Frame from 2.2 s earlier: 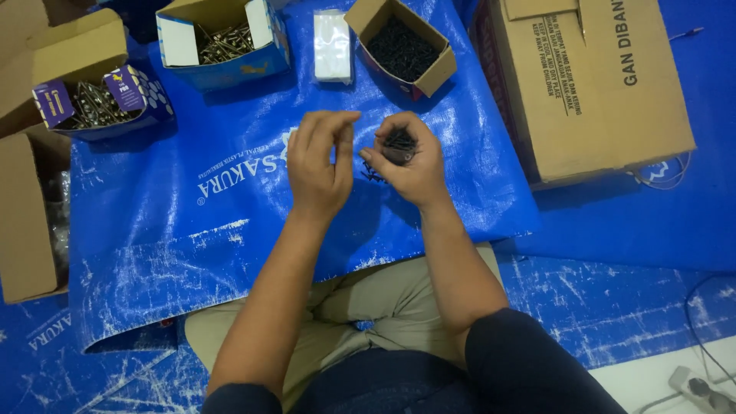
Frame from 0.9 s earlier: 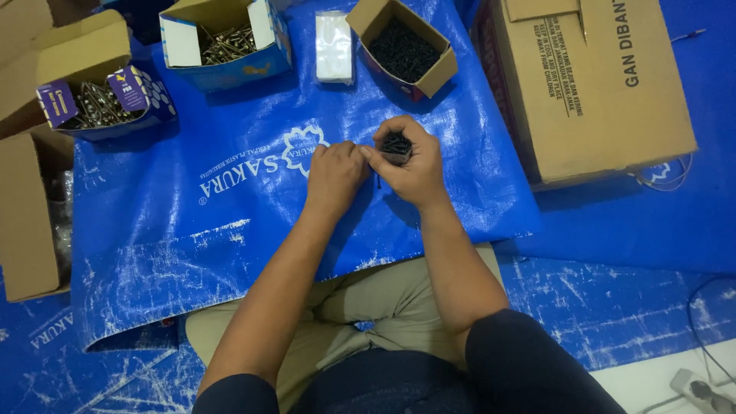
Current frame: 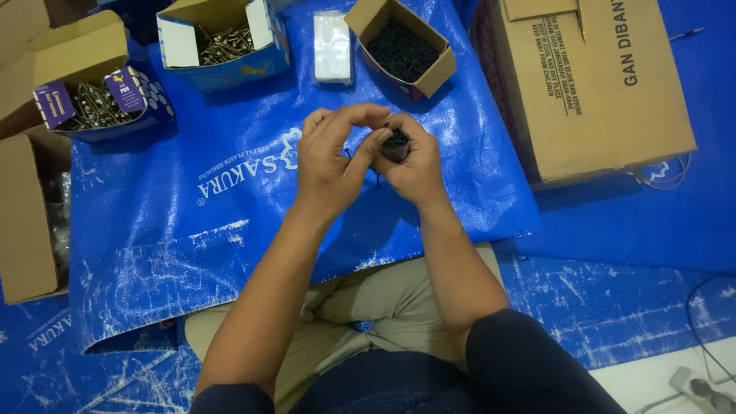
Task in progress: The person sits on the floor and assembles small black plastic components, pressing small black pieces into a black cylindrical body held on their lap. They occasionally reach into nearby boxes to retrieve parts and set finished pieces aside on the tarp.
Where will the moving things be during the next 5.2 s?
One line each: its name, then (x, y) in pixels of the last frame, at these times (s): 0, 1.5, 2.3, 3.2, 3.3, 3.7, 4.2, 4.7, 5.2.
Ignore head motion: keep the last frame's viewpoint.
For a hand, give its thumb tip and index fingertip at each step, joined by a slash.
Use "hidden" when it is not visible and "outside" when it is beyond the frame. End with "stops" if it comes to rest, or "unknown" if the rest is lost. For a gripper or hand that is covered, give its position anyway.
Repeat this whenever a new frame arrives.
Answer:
small clear plastic bag of black screws: (396, 144) (394, 153) (383, 158) (393, 142) (401, 140) (394, 149) stops
left hand: (387, 129)/(387, 110) (394, 143)/(386, 153) (375, 145)/(371, 161) (354, 126)/(360, 117) (359, 150)/(361, 133) (377, 175)/(376, 170) (362, 172)/(371, 174) (358, 173)/(365, 172) (357, 179)/(364, 171)
right hand: (362, 143)/(372, 139) (358, 166)/(368, 148) (359, 162)/(358, 152) (365, 143)/(376, 132) (370, 140)/(383, 130) (363, 151)/(377, 139) (362, 153)/(372, 141) stops

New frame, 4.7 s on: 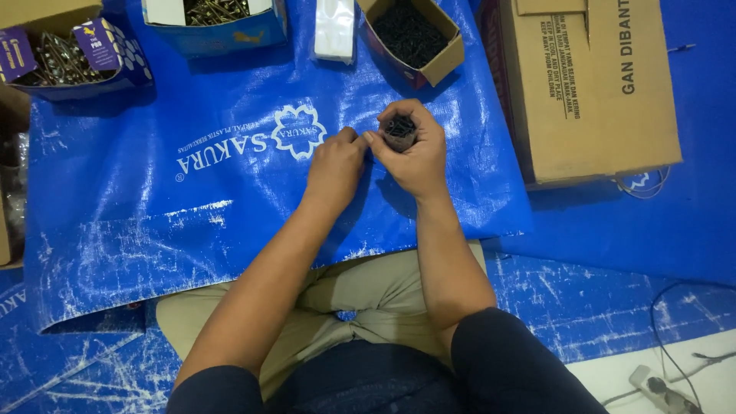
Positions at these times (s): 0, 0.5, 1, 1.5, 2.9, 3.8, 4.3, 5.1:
left hand: (355, 151)/(362, 150) (354, 157)/(363, 149) (392, 116)/(390, 100) (403, 123)/(394, 133) (361, 162)/(361, 132) (350, 131)/(355, 120) (395, 124)/(408, 98) (402, 148)/(400, 101)
right hand: (370, 129)/(382, 119) (368, 130)/(380, 120) (367, 140)/(382, 111) (375, 122)/(380, 105) (365, 131)/(388, 116) (364, 129)/(382, 118) (366, 138)/(380, 108) (368, 154)/(402, 89)

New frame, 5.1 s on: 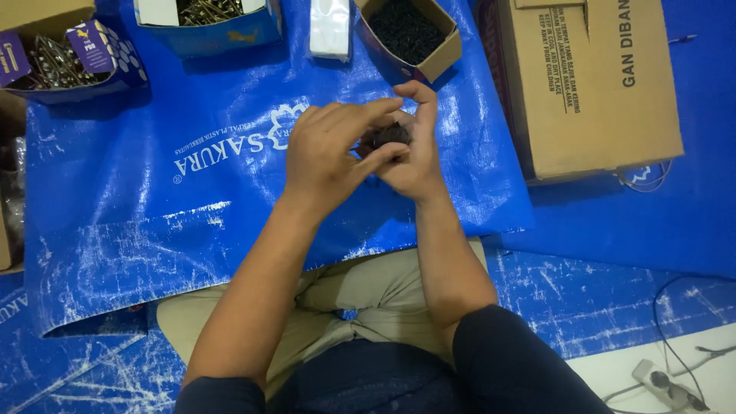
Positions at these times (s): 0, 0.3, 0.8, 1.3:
small clear plastic bag of black screws: (390, 138) (390, 142) (354, 167) (315, 209)
left hand: (399, 148)/(397, 101) (405, 163)/(377, 101) (381, 181)/(354, 155) (351, 210)/(339, 201)
right hand: (365, 154)/(399, 89) (368, 157)/(418, 86) (365, 176)/(391, 115) (377, 199)/(374, 171)

